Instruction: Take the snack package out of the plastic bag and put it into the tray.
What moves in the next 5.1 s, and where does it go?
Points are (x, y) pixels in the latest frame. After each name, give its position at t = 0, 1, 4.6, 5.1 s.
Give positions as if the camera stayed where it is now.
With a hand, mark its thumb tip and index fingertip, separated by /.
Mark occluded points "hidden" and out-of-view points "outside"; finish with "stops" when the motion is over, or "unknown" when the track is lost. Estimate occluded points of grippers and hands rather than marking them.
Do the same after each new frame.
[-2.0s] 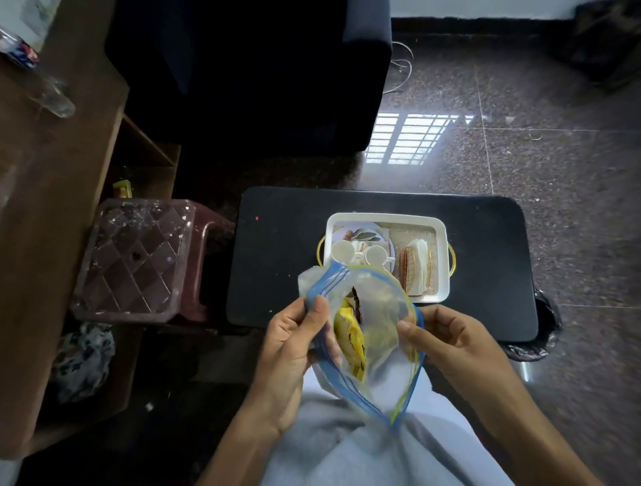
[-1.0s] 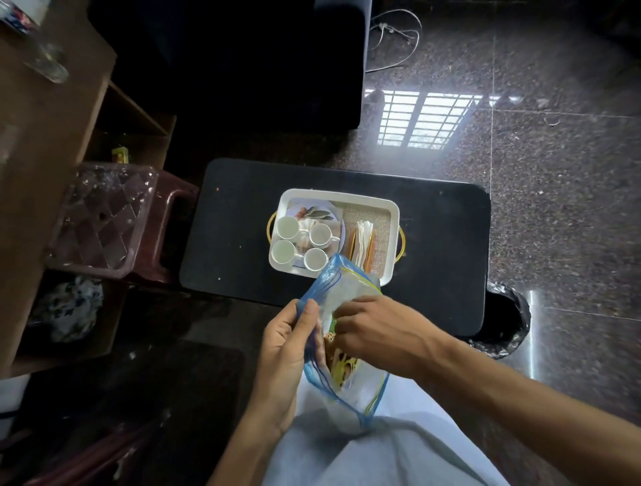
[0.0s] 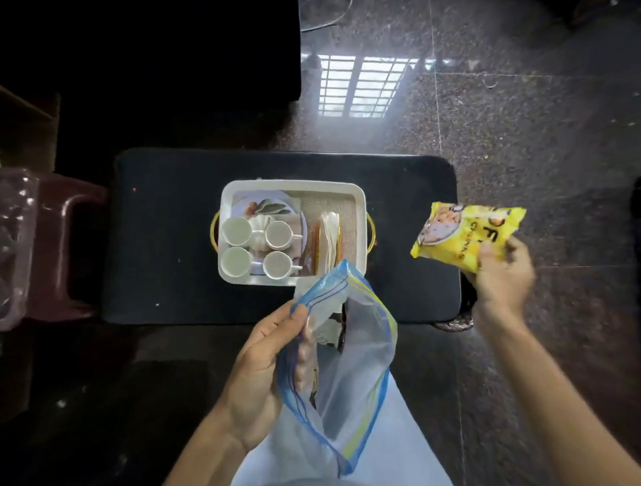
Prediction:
clear zip bag with blue seal: (340, 366) (408, 339) (380, 339) (396, 284)
yellow Zoff soya chunks packet: (467, 233) (425, 245) stops
brown Haldiram's mixture packet: (362, 400) (392, 340) hidden (407, 345)
left hand: (310, 307)/(305, 333) (387, 305)/(383, 329) (366, 326)/(364, 344) (347, 326)/(350, 321)
right hand: (487, 242)/(498, 231) (392, 335)/(386, 337) (361, 350)/(359, 360) (437, 311)/(411, 320)

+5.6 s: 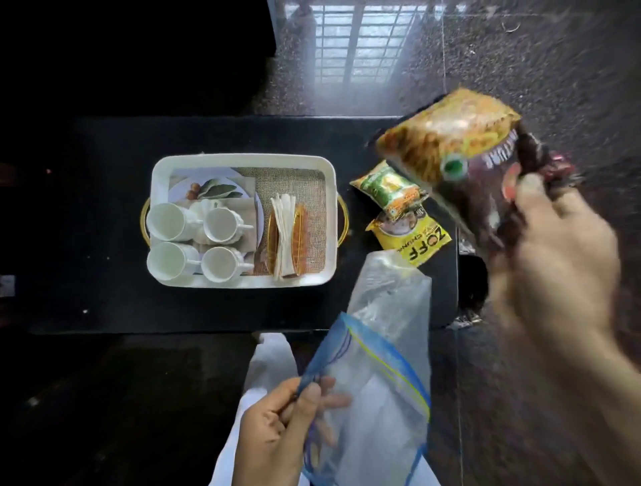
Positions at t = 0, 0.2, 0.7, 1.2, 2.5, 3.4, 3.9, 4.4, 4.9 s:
clear zip bag with blue seal: (376, 376) (366, 364) (356, 352) (355, 342) (379, 320) (561, 316) (478, 281) (455, 277) (455, 277)
brown Haldiram's mixture packet: (471, 165) (450, 157) (420, 174) stops
left hand: (318, 392)/(335, 392) (318, 379)/(333, 394) (304, 367)/(323, 356) (308, 321)/(323, 327) (390, 312)/(368, 291) (487, 290)/(486, 287) (477, 291)/(474, 287) (476, 291)/(470, 286) (439, 288)/(437, 282)
right hand: (527, 177)/(505, 174) (455, 181)/(464, 173) (428, 191)/(439, 194) (395, 272)/(398, 234) (366, 386)/(358, 361) (545, 318)/(576, 331) (475, 285)/(490, 290) (460, 296)/(470, 295) (515, 238)/(518, 231)

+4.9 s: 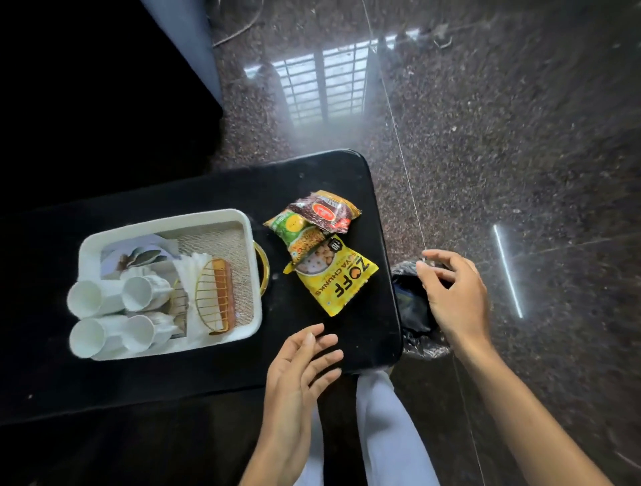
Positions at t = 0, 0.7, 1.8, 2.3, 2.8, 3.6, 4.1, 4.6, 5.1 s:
green snack packet: (295, 233) (295, 233) (295, 233) (295, 233) (295, 233) (295, 233) (295, 227) (297, 222) (254, 224)
brown Haldiram's mixture packet: (325, 211) (322, 211) (120, 361) (73, 259) (122, 235) (105, 237) stops
left hand: (315, 337)/(327, 326) (195, 385)/(224, 365) (22, 339)/(98, 315) outside/(14, 260) (66, 241)/(64, 235) (67, 235)/(72, 233) (249, 240)/(253, 236) (253, 231)/(257, 227) (236, 225)/(236, 224)
right hand: (421, 261)/(423, 253) (328, 236)/(320, 202) (76, 327)/(31, 338) (16, 274)/(41, 241) (91, 239)/(104, 224) (182, 222)/(203, 209) (285, 247)/(325, 213) (296, 241)/(304, 216) (269, 243)/(268, 181)

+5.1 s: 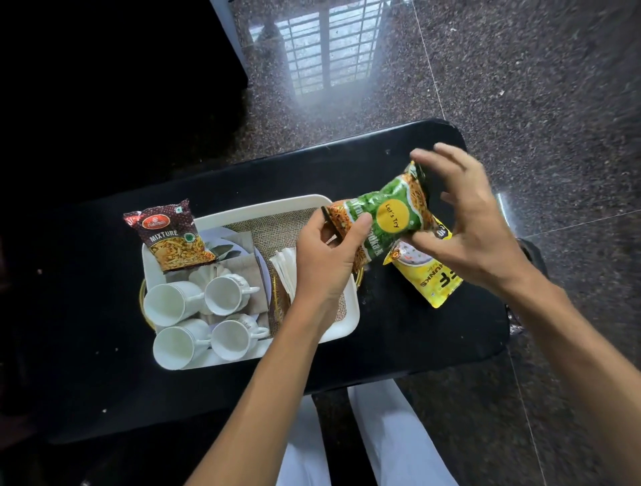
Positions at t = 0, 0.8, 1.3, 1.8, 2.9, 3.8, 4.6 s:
yellow Zoff soya chunks packet: (429, 268) (429, 268) (429, 268) (429, 268) (442, 255) (414, 179) (292, 199)
green snack packet: (383, 213) (289, 225) (228, 209) (236, 214) stops
left hand: (366, 217)/(358, 214) (256, 237)/(251, 210) (206, 216)/(211, 211) (221, 219)/(231, 222) (422, 240)/(406, 209) (383, 219)/(362, 197) (265, 207)/(259, 201)
right hand: (407, 235)/(411, 162) (283, 243)/(294, 216) (223, 216)/(240, 191) (235, 221)/(255, 200) (446, 274)/(485, 259) (417, 223)/(419, 186) (305, 210)/(320, 186)

